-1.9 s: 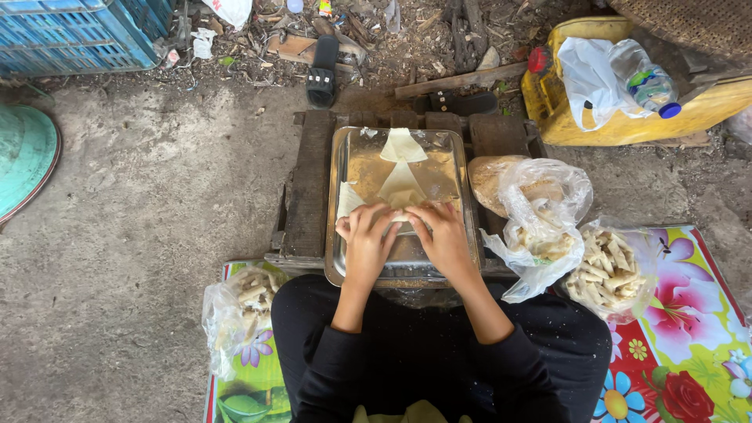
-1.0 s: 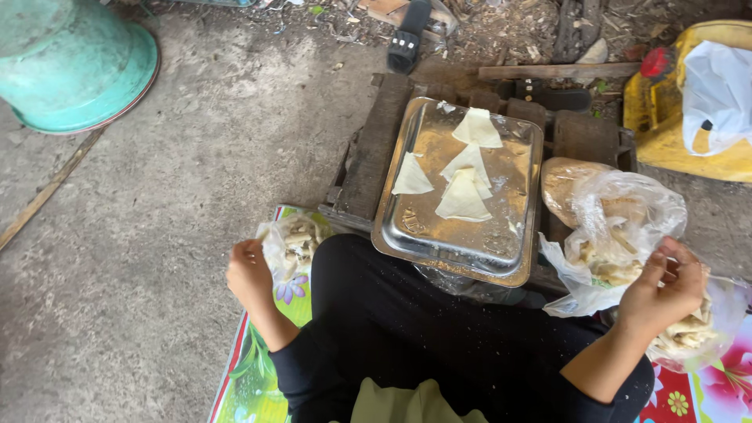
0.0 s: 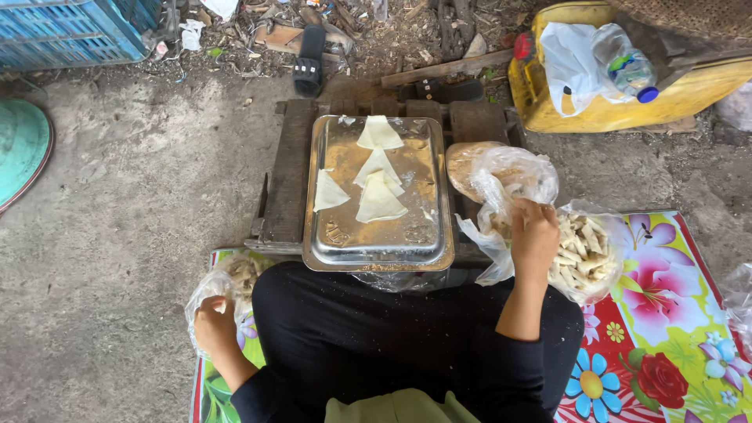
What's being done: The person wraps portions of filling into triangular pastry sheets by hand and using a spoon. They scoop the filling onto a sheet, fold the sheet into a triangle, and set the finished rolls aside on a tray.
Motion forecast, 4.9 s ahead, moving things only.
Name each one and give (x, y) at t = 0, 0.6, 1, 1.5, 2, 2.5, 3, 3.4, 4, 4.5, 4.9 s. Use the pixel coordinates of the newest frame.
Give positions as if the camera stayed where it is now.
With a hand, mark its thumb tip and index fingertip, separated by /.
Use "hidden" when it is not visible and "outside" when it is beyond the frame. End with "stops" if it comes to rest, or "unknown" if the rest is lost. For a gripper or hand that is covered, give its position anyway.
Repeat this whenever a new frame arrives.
white plastic spoon: hidden hidden (515, 189) (466, 211) (394, 233) (508, 196) hidden hidden hidden hidden hidden
triangular pastry sheet: (380, 203) (384, 201) (381, 199) (387, 231) (384, 229) (390, 230) (390, 229) (384, 227) (380, 226) stops
left hand: (228, 299)/(219, 297) (381, 222)/(380, 212) (375, 216)/(372, 213) (377, 255)/(372, 232) (368, 247)/(366, 241) (377, 255)/(381, 243) (380, 256)/(383, 243) (379, 256)/(379, 245) (374, 231)/(374, 228) (378, 234)/(374, 225) (378, 227)/(376, 221)
right hand: (519, 209)/(522, 200) (505, 200)/(503, 196) (546, 207)/(540, 202) (504, 225)/(498, 221) (427, 249)/(416, 239) (530, 226)/(530, 219) (425, 249)/(429, 239) (391, 254)/(392, 235) (384, 233)/(384, 227) (384, 228)/(385, 224) (383, 224)/(386, 221)

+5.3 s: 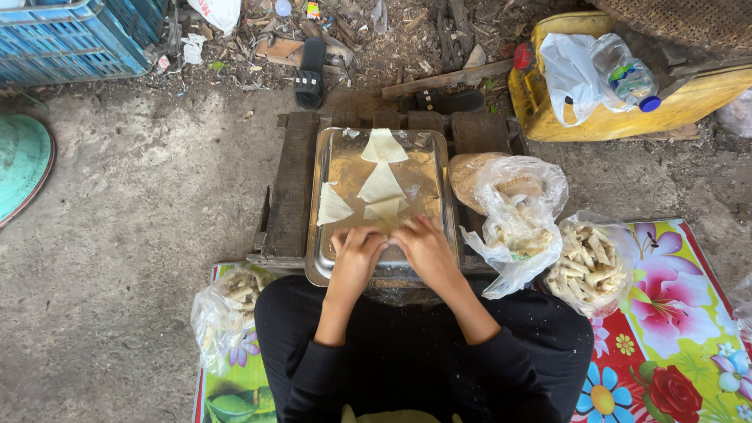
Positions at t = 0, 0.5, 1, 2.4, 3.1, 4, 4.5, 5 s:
triangular pastry sheet: (389, 236) (387, 238) (384, 237) (388, 221) (369, 243) hidden hidden hidden
left hand: (389, 246)/(385, 239) (386, 250)/(382, 240) (383, 249)/(382, 238) (383, 233)/(378, 219) (375, 259)/(362, 244) (219, 332)/(213, 334) (350, 265)/(349, 252) (381, 234)/(378, 230)
right hand: (393, 242)/(393, 240) (394, 246)/(393, 241) (388, 244)/(390, 239) (410, 222)/(412, 205) (439, 246)/(435, 235) (523, 238)/(517, 225) (522, 231)/(525, 219) (546, 224)/(545, 215)

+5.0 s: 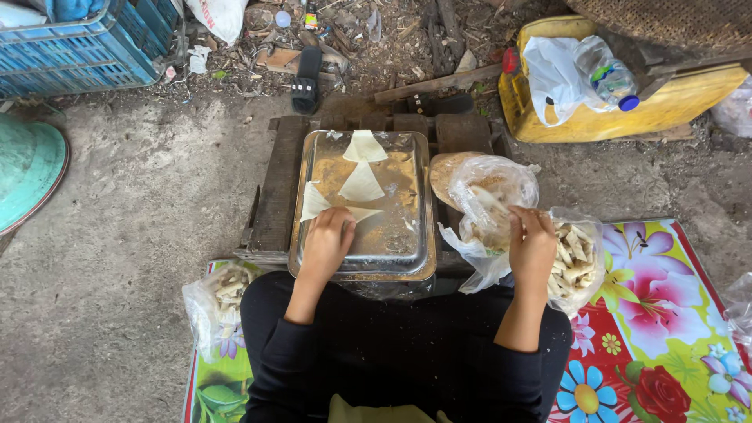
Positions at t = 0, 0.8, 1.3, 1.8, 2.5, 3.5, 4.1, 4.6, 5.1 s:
white plastic spoon: (491, 202) (501, 198) (462, 209) (378, 237) (474, 197) hidden hidden hidden hidden
triangular pastry sheet: (361, 215) (367, 217) (373, 234) (369, 235) (372, 237) (368, 239) (363, 237) stops
left hand: (352, 225)/(350, 221) (366, 240)/(362, 229) (363, 260)/(358, 244) (350, 259)/(346, 250) (366, 257)/(361, 242) (364, 262)/(358, 249) (360, 243)/(358, 237) stops
right hand: (513, 217)/(513, 208) (532, 211)/(533, 212) (502, 224)/(497, 219) (403, 238)/(407, 235) (510, 218)/(504, 220) (376, 262)/(378, 244) (369, 241)/(374, 238) (367, 235)/(373, 235) (365, 234)/(370, 232)

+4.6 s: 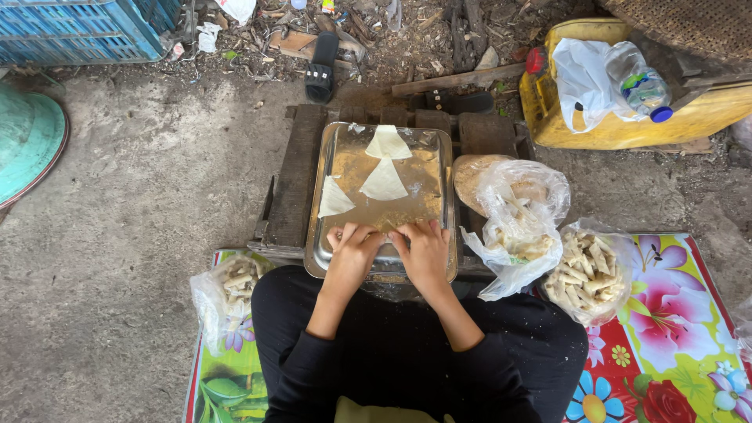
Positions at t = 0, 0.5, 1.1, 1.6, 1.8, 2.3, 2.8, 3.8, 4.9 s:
triangular pastry sheet: (387, 236) (386, 236) (387, 230) (386, 228) (386, 229) (385, 223) (382, 219) (388, 211) hidden
left hand: (380, 245)/(383, 238) (383, 245)/(379, 239) (384, 241)/(379, 236) (382, 238)/(381, 228) (381, 236)/(380, 231) (382, 234)/(381, 223) (382, 234)/(378, 222) (384, 219)/(382, 207) (183, 311)/(182, 312)
right hand: (392, 236)/(398, 236) (390, 234)/(395, 233) (389, 232)/(395, 231) (388, 231)/(391, 227) (386, 235)/(391, 229) (389, 227)/(391, 223) (389, 226)/(390, 216) (484, 238)/(472, 200) (554, 244)/(555, 227)

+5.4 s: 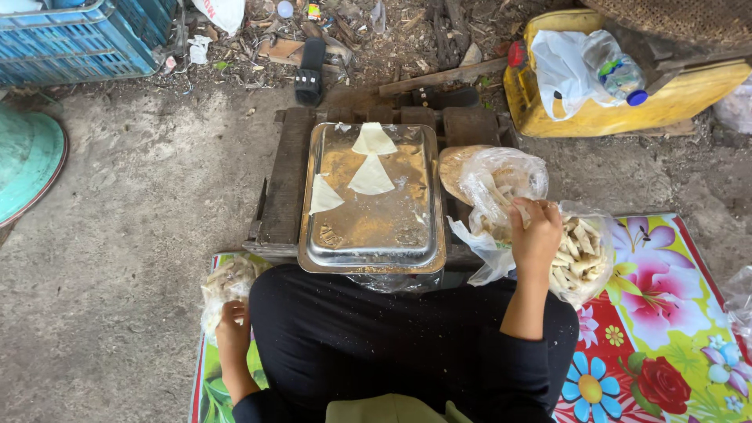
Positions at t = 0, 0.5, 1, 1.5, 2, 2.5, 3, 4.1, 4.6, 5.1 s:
white plastic spoon: hidden hidden (491, 195) hidden hidden hidden hidden (500, 181) (500, 191) (514, 182)
triangular pastry sheet: (323, 196) (323, 196) (323, 196) (323, 196) (323, 196) (323, 196) (323, 196) (323, 196) (325, 187) (339, 181)
small clear plastic bag of pastry rolls: (230, 291) (223, 287) (222, 291) (220, 294) (217, 275) (213, 285) (211, 286) (224, 281) stops
left hand: (247, 305)/(239, 303) (204, 304)/(207, 295) (220, 300)/(212, 291) (204, 310)/(205, 315) (196, 287)/(189, 290) (190, 310)/(200, 307) (208, 326)/(198, 327) (216, 267)/(212, 259) (311, 185)/(308, 182) (338, 175)/(339, 157)
right hand: (510, 210)/(517, 200) (509, 207)/(510, 206) (513, 206)/(510, 201) (514, 201)/(508, 195) (499, 206)/(493, 197) (497, 207)/(491, 199) (501, 208)/(493, 198) (520, 196)/(517, 190) (530, 200)/(523, 192) (553, 202)/(545, 193)

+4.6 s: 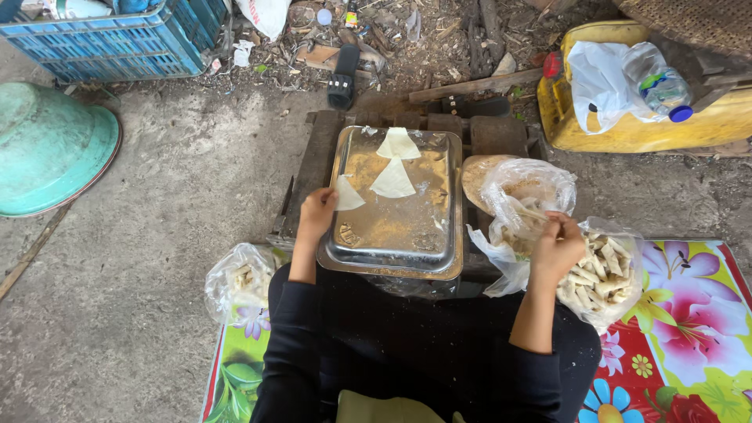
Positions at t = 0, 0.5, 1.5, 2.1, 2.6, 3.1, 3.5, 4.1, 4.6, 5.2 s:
white plastic spoon: (525, 210) (541, 202) (548, 202) (399, 236) (394, 237) (389, 241) (541, 201) hidden hidden hidden
triangular pastry sheet: (347, 195) (359, 191) (370, 233) (380, 235) (379, 235) (381, 235) (381, 238) (382, 237) (378, 228) (376, 225)
left hand: (333, 193)/(330, 189) (357, 186)/(361, 167) (354, 233)/(354, 223) (369, 251)/(363, 242) (366, 251)/(353, 238) (366, 249)/(359, 239) (369, 257)/(369, 241) (373, 255)/(371, 245) (370, 248)/(370, 240) (370, 237)/(369, 233)
right hand: (556, 222)/(549, 214) (582, 226)/(574, 215) (588, 226)/(580, 221) (432, 238)/(429, 232) (424, 246)/(419, 236) (418, 253)/(411, 245) (565, 226)/(564, 219) (399, 271)/(397, 264) (376, 251)/(381, 240) (377, 236)/(384, 234)

